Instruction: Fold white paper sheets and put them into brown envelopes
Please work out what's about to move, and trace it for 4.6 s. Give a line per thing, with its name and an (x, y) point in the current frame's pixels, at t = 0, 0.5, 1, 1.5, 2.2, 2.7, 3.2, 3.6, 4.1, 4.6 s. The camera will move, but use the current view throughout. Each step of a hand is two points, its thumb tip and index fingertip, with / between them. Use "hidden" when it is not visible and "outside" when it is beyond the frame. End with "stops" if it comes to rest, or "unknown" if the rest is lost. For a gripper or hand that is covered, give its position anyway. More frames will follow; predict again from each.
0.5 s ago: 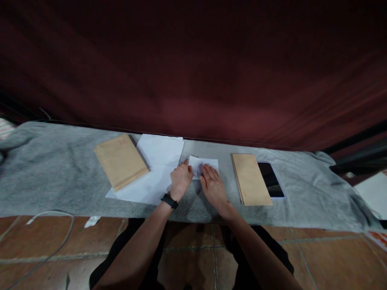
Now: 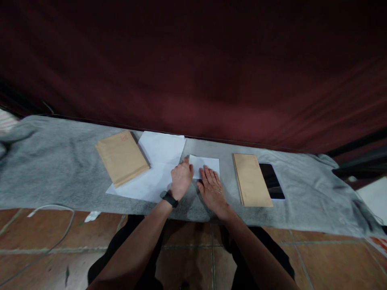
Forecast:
left hand: (190, 166)/(187, 163) (214, 184)/(209, 168) (207, 190)/(203, 172) (205, 190)/(198, 171) (202, 190)/(203, 175) (197, 185)/(195, 170) (203, 183)/(205, 169) (204, 182)/(207, 168) (198, 177)/(196, 165) (196, 175)/(192, 162)
right hand: (199, 184)/(201, 170) (201, 188)/(200, 172) (210, 185)/(214, 171) (215, 186)/(222, 174) (206, 191)/(211, 176) (211, 190)/(218, 175) (209, 183)/(212, 170) (205, 181)/(207, 169) (211, 180)/(216, 168) (215, 179)/(222, 167)

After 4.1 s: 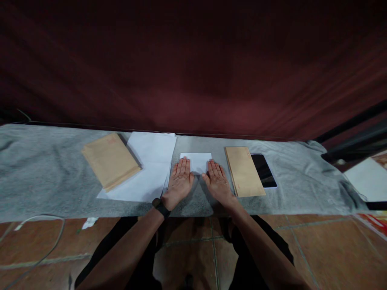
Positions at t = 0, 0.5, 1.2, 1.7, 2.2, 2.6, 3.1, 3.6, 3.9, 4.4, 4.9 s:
left hand: (191, 174)/(188, 162) (189, 172)/(184, 160) (194, 168)/(194, 156) (189, 166)/(186, 154) (195, 167)/(195, 155) (193, 166)/(191, 155) (192, 167)/(187, 156) (205, 180)/(199, 161) (197, 163)/(198, 154) (188, 163)/(184, 155) (184, 173)/(188, 164)
right hand: (204, 176)/(209, 163) (208, 174)/(214, 162) (199, 167)/(202, 157) (204, 166)/(209, 156) (199, 165)/(199, 155) (204, 163)/(206, 154) (209, 163)/(212, 153) (210, 162)/(207, 162) (214, 155)/(209, 155) (211, 166)/(210, 163) (211, 171)/(212, 161)

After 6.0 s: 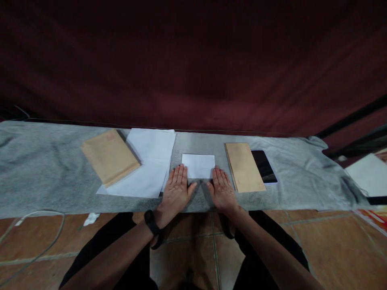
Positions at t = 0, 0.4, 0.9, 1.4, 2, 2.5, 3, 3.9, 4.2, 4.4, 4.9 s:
folded white paper sheet: (198, 166) (198, 164) (198, 166) (199, 166) (199, 165) (199, 166) (199, 167) (195, 157) (197, 164) (199, 168) (199, 168)
left hand: (194, 183)/(187, 168) (200, 177)/(200, 163) (192, 173)/(190, 160) (196, 170)/(195, 157) (196, 169)/(193, 157) (191, 168)/(185, 156) (186, 167)/(184, 153) (192, 172)/(188, 169) (193, 169)/(192, 164) (186, 163)/(184, 161) (191, 176)/(189, 173)
right hand: (208, 184)/(213, 170) (201, 173)/(200, 162) (203, 175)/(208, 161) (205, 169)/(208, 158) (203, 168)/(207, 157) (208, 169)/(215, 158) (211, 167)/(215, 158) (213, 161)/(218, 154) (208, 167)/(206, 166) (210, 168)/(206, 165) (199, 179)/(200, 166)

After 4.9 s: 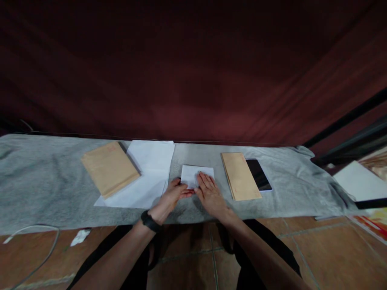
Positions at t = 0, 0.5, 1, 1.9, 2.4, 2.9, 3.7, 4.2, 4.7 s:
left hand: (189, 185)/(188, 182) (200, 184)/(198, 173) (191, 180)/(190, 169) (184, 179)/(190, 179) (192, 193)/(197, 185) (196, 192)/(193, 177) (195, 191)/(193, 178) (197, 186)/(198, 175) (196, 186)/(194, 173)
right hand: (198, 189)/(198, 175) (201, 191)/(199, 179) (208, 183)/(209, 173) (210, 181)/(204, 180) (202, 191)/(199, 180) (204, 192)/(206, 178) (201, 193)/(200, 179) (203, 191)/(203, 178) (210, 180)/(207, 171)

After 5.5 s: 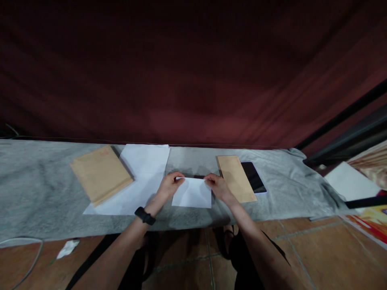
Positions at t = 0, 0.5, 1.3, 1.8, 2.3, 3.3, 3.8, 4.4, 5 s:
folded white paper sheet: (192, 192) (195, 179) (193, 181) (191, 184) (192, 184) (194, 186) (196, 180) (193, 178) (195, 189)
left hand: (183, 179)/(185, 180) (184, 177)/(186, 169) (202, 211)/(202, 195) (203, 224)/(204, 203) (200, 223)/(204, 206) (184, 177)/(186, 167) (184, 175)/(181, 176) (179, 172)/(182, 176) (192, 186)/(193, 177)
right hand: (206, 182)/(203, 182) (206, 183)/(207, 183) (199, 189)/(195, 182) (186, 181)/(184, 173) (195, 190)/(194, 178) (196, 219)/(194, 201) (196, 210)/(195, 193) (211, 192)/(203, 184) (204, 193)/(205, 192)

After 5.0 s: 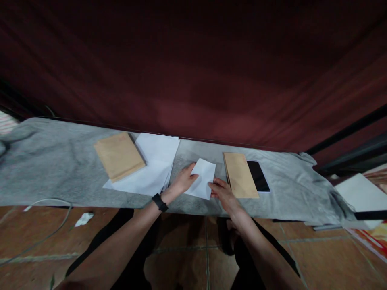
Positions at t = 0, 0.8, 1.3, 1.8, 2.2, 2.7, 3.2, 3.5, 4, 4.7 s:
folded white paper sheet: (201, 179) (205, 171) (204, 178) (201, 177) (201, 177) (201, 176) (205, 169) (207, 167) (200, 176) (200, 180)
left hand: (198, 175)/(199, 168) (197, 171)/(194, 164) (189, 179)/(195, 166) (209, 202)/(210, 186) (204, 197)/(207, 183) (191, 187)/(197, 180) (196, 170)/(192, 154) (199, 174)/(197, 165) (190, 172)/(194, 164) (206, 199)/(209, 184)
right hand: (209, 182)/(209, 182) (217, 179)/(220, 178) (214, 186)/(218, 175) (215, 186)/(219, 174) (205, 190)/(204, 177) (206, 190)/(209, 176) (214, 179)/(208, 173) (212, 174)/(209, 173) (212, 181)/(215, 182) (216, 187)/(217, 185)

